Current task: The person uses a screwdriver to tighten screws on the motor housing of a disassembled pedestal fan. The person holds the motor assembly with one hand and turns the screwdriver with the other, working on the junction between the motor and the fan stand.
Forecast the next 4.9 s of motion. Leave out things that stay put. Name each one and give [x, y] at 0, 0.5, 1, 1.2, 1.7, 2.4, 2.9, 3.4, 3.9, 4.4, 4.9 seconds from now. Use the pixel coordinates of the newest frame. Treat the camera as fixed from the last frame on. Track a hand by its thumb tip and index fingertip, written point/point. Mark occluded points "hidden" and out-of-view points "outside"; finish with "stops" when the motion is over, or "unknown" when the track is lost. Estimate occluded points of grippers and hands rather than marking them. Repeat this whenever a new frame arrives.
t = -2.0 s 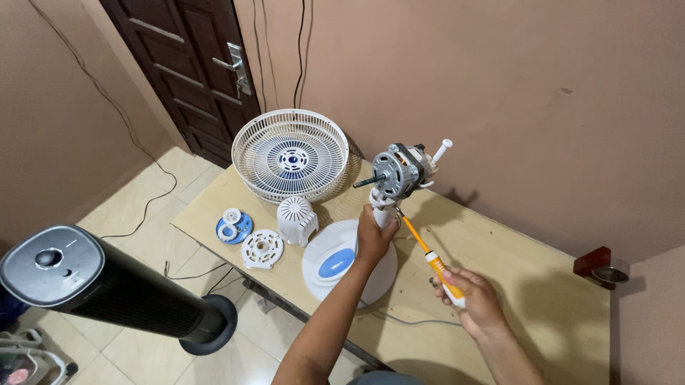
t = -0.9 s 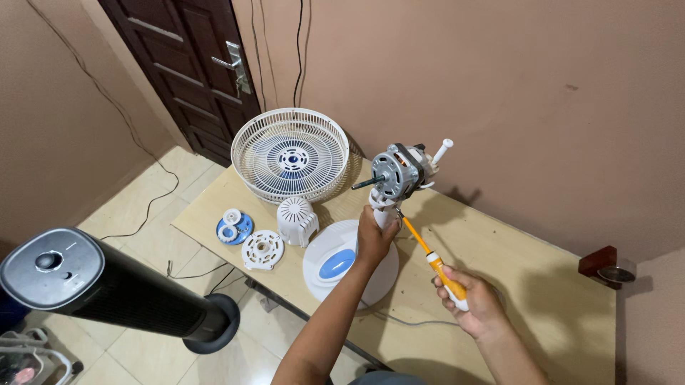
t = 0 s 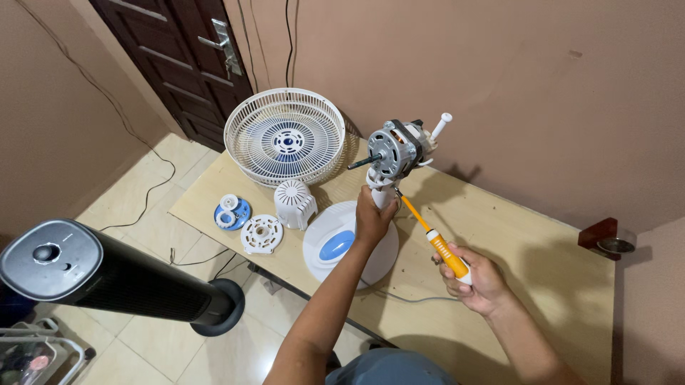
right hand: [449, 251]/[440, 259] [441, 257]/[454, 246] [442, 255]/[447, 245] [441, 256]/[454, 246] [454, 246]/[441, 250] [448, 244]/[437, 253] [434, 260]/[449, 248] [452, 244]/[434, 258] [437, 255]/[449, 240] [452, 241]/[440, 245] [439, 252]/[441, 239]

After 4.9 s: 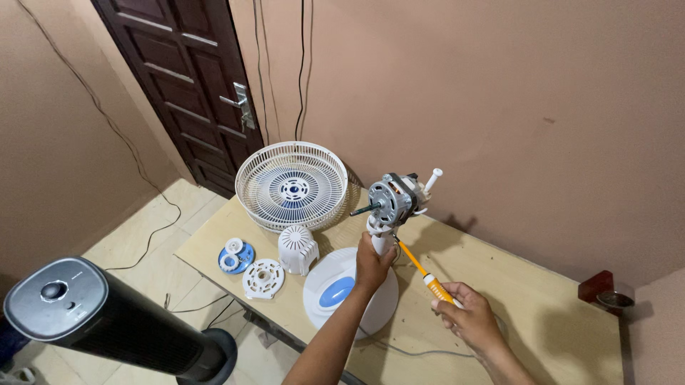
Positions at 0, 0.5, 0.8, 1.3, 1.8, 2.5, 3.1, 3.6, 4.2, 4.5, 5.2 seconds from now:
right hand: [434, 305]/[437, 291] [439, 307]/[439, 295] [435, 306]/[436, 296] [434, 303]/[445, 290] [455, 294]/[438, 303] [443, 298]/[443, 294] [433, 312]/[448, 297] [449, 299]/[433, 305] [438, 307]/[447, 293] [447, 297]/[441, 293] [436, 308]/[447, 295]

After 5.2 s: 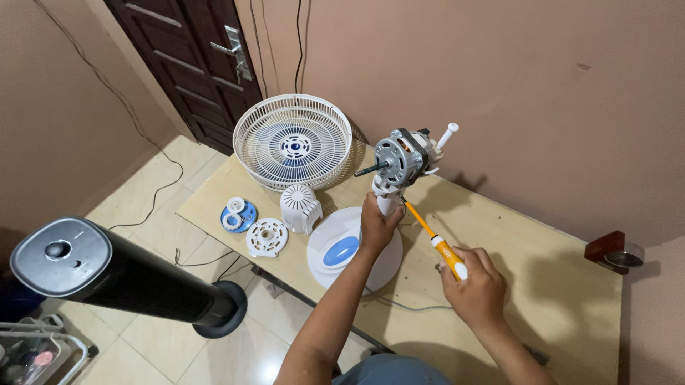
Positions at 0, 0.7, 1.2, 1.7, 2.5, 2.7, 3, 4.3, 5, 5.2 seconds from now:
left hand: [402, 208]/[385, 196] [402, 208]/[386, 196] [401, 208]/[386, 196] [401, 208]/[385, 197] [401, 208]/[384, 195] [401, 209]/[386, 195] [402, 223]/[371, 209] [399, 199]/[391, 177] stops
right hand: [444, 264]/[455, 251] [449, 260]/[441, 261] [445, 263]/[448, 257] [439, 265]/[443, 254] [446, 260]/[444, 251] [441, 267]/[449, 251] [438, 266]/[446, 252] [440, 266]/[452, 248] [451, 262]/[445, 259] [434, 268]/[449, 253]

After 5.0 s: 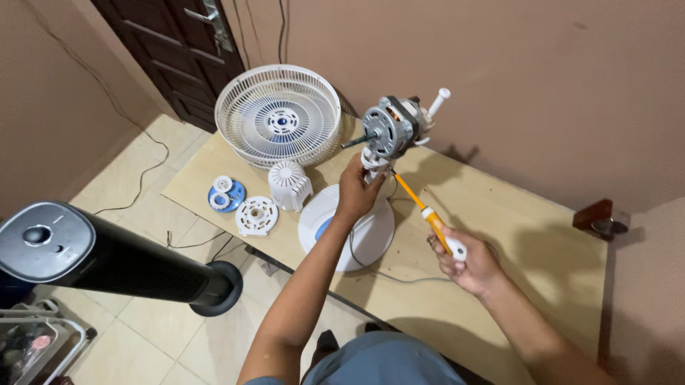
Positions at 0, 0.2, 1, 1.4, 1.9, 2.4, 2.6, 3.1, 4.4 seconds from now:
right hand: [443, 235]/[437, 232] [426, 242]/[441, 226] [428, 238]/[444, 221] [442, 228]/[437, 227] [435, 238]/[449, 223] [446, 225]/[433, 232] [440, 231]/[432, 232] [433, 230]/[431, 228] [435, 234]/[449, 218]

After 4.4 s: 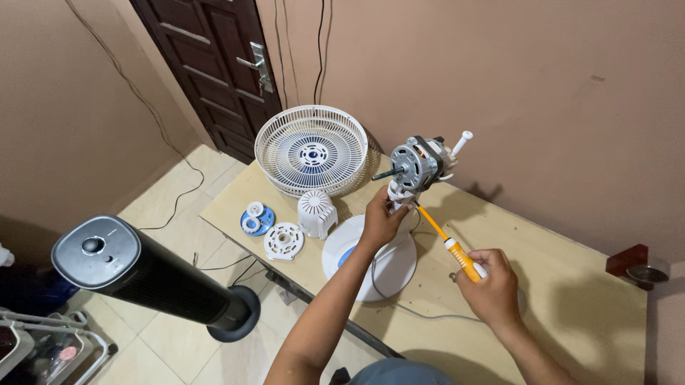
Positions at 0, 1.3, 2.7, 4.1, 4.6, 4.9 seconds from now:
left hand: [411, 207]/[405, 188] [412, 210]/[406, 191] [412, 210]/[407, 191] [412, 211]/[405, 191] [335, 235]/[327, 222] [271, 234]/[264, 226]
right hand: [457, 269]/[471, 254] [471, 256]/[458, 262] [457, 270]/[464, 254] [462, 260]/[452, 263] [467, 265]/[461, 263] [468, 262]/[461, 263]

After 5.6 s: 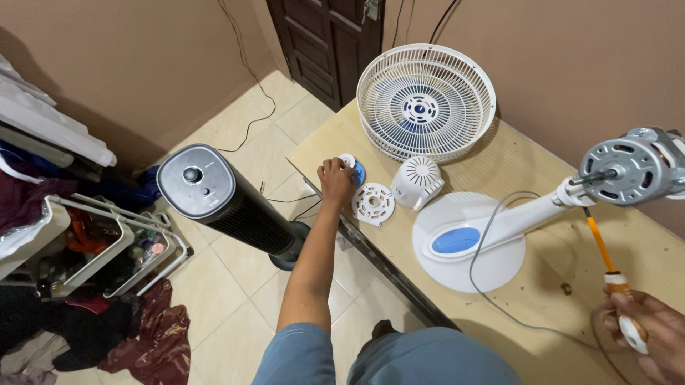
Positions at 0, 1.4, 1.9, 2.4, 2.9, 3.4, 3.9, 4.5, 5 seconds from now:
orange and white screwdriver: [614, 277] [607, 277] [594, 277] [588, 277] [592, 279] [598, 280] [593, 281] [596, 292] [611, 308]
small metal nut: hidden [363, 152] [439, 177] [518, 203] [518, 198] hidden hidden hidden hidden
left hand: [351, 179]/[355, 172] [359, 148]/[363, 148] [435, 183]/[430, 173] [512, 215]/[508, 201] [518, 211]/[515, 194] [531, 190]/[532, 185] [539, 186]/[542, 185] [545, 198]/[551, 195] [552, 202]/[554, 201]
right hand: [621, 298]/[608, 294] [615, 296]/[598, 295] [597, 295]/[577, 292] [587, 300]/[569, 294] [598, 303]/[579, 292] [606, 303]/[585, 296] [598, 302]/[581, 291] [604, 308]/[587, 302] [618, 321]/[596, 312]

